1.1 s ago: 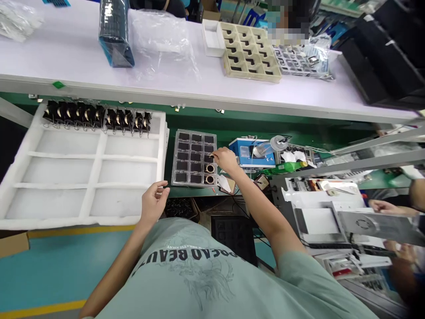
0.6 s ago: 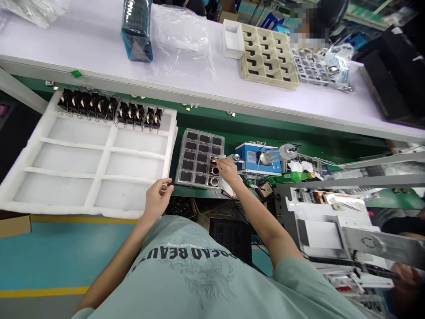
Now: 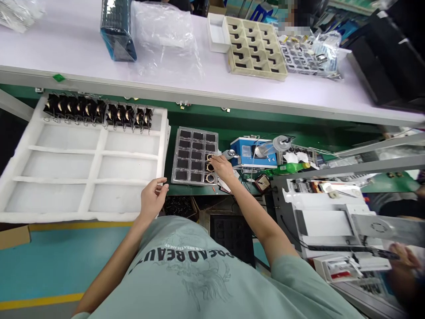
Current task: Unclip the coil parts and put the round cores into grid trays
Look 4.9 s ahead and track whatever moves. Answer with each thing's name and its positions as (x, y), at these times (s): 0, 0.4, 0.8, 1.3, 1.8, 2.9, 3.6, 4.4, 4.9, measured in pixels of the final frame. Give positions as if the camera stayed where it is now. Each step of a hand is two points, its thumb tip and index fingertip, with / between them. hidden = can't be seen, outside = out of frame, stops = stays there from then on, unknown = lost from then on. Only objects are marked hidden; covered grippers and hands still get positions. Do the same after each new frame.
bunch of black binder-clipped parts: (144, 118) (144, 118) (144, 118) (144, 118) (144, 118) (144, 118) (136, 109) (231, 185) (223, 190)
right hand: (212, 162)/(207, 160) (212, 160)/(209, 157) (214, 157)/(214, 155) (212, 156)/(213, 158) (211, 155)/(212, 158) (222, 214)/(231, 195) (208, 200)/(202, 190) (246, 196)/(236, 201) (226, 208)/(225, 199)

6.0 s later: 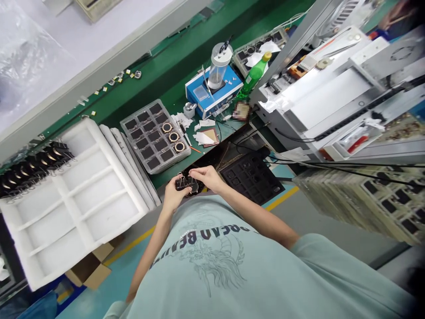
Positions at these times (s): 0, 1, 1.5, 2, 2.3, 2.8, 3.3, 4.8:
round copper-rimmed core: hidden hidden (234, 157) (232, 155) (183, 138) (160, 129) (159, 128) (156, 126)
round copper-rimmed core: hidden hidden (213, 161) (215, 161) (186, 180) (154, 196) (151, 193) (153, 120)
bunch of black binder-clipped parts: (187, 183) (199, 182) hidden hidden hidden hidden hidden hidden
left hand: (191, 189)/(184, 176) (199, 183)/(199, 179) (208, 155)/(212, 156) (209, 159)/(213, 159) (195, 180)/(193, 176) (170, 190)/(170, 185) (166, 187)/(165, 180) (133, 202)/(129, 200)
right hand: (190, 173)/(188, 175) (200, 190)/(195, 175) (227, 162)/(230, 157) (233, 154)/(231, 151) (184, 136)/(182, 137) (161, 129)/(158, 127) (160, 126)/(160, 125) (154, 116)/(155, 115)

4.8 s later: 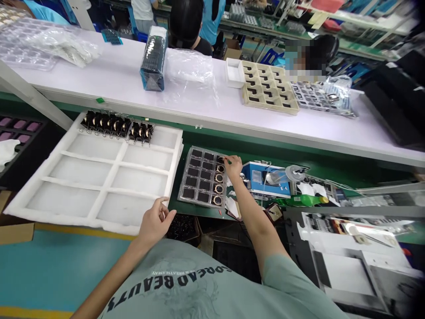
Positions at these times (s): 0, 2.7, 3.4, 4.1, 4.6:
bunch of black binder-clipped parts: (145, 132) (230, 221) (204, 217) (215, 238) (216, 242)
left hand: (174, 211)/(170, 205) (251, 240)/(239, 226) (219, 229)/(211, 220) (219, 251)/(218, 229) (221, 260)/(223, 233)

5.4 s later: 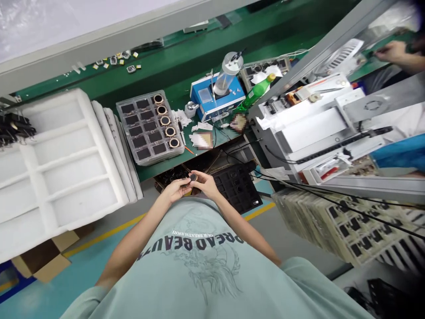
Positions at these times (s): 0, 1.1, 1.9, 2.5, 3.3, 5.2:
round copper-rimmed core: (194, 177) (158, 155) (133, 164) (135, 167) (163, 141) (163, 141)
round copper-rimmed core: (187, 185) (178, 182) (168, 180) (167, 180) (160, 162) (162, 142)
bunch of black binder-clipped parts: (22, 127) (22, 127) (22, 127) (22, 127) (22, 127) outside
left hand: (190, 181)/(191, 179) (177, 176)/(176, 179) (159, 181)/(159, 182) (156, 182)/(157, 182) (150, 169)/(148, 169) (3, 135)/outside
right hand: (191, 184)/(190, 172) (172, 148)/(168, 148) (157, 156)/(157, 155) (159, 158)/(158, 158) (159, 165)/(154, 158) (153, 152)/(152, 149)

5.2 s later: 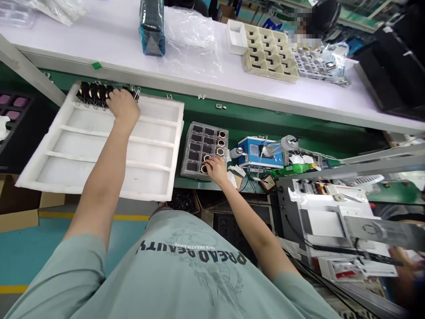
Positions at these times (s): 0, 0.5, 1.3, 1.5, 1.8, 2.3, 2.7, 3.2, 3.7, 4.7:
bunch of black binder-clipped parts: (126, 94) (213, 166) (232, 182) (227, 177) (222, 183) (210, 184) (227, 198) (215, 205) (212, 199) hidden
left hand: (137, 98)/(127, 99) (219, 166)/(214, 163) (245, 182)/(236, 173) (240, 181)/(232, 174) (233, 184)/(226, 180) (221, 189)/(214, 180) (229, 205)/(225, 188) (217, 215)/(215, 197) (211, 200)/(211, 196) (233, 191)/(236, 194)
right hand: (207, 164)/(205, 161) (224, 165)/(211, 168) (235, 191)/(234, 192) (234, 199)/(230, 192) (217, 197)/(217, 206) (222, 188)/(217, 186) (243, 189)/(235, 185) (224, 193)/(218, 194) (215, 202)/(215, 190) (260, 202)/(256, 196)

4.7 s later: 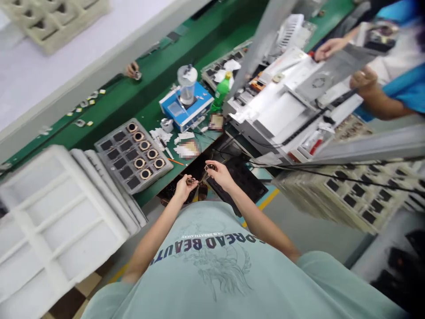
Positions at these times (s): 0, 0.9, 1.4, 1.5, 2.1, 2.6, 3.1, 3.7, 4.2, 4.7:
round copper-rimmed core: (209, 168) (134, 169) (129, 171) stops
round copper-rimmed core: (190, 181) (121, 230) (106, 220) (110, 212) (125, 162) (124, 163) (119, 166) stops
bunch of black binder-clipped parts: outside outside outside outside outside (5, 218) (9, 216) (20, 213) (138, 200) (151, 198)
left hand: (187, 175)/(190, 176) (134, 219)/(135, 212) (117, 207)/(116, 204) (115, 203)/(114, 201) (11, 219)/(2, 220) outside outside (9, 223)/(8, 220) (87, 222)/(105, 212) (141, 213)/(133, 204)
right hand: (207, 170)/(204, 165) (136, 170)/(136, 167) (131, 187)/(130, 179) (129, 203)/(129, 193) (129, 159)/(129, 157) (131, 163)/(132, 161) (131, 170)/(132, 167) (144, 201)/(147, 198) (133, 201)/(141, 206) (145, 219)/(150, 206)

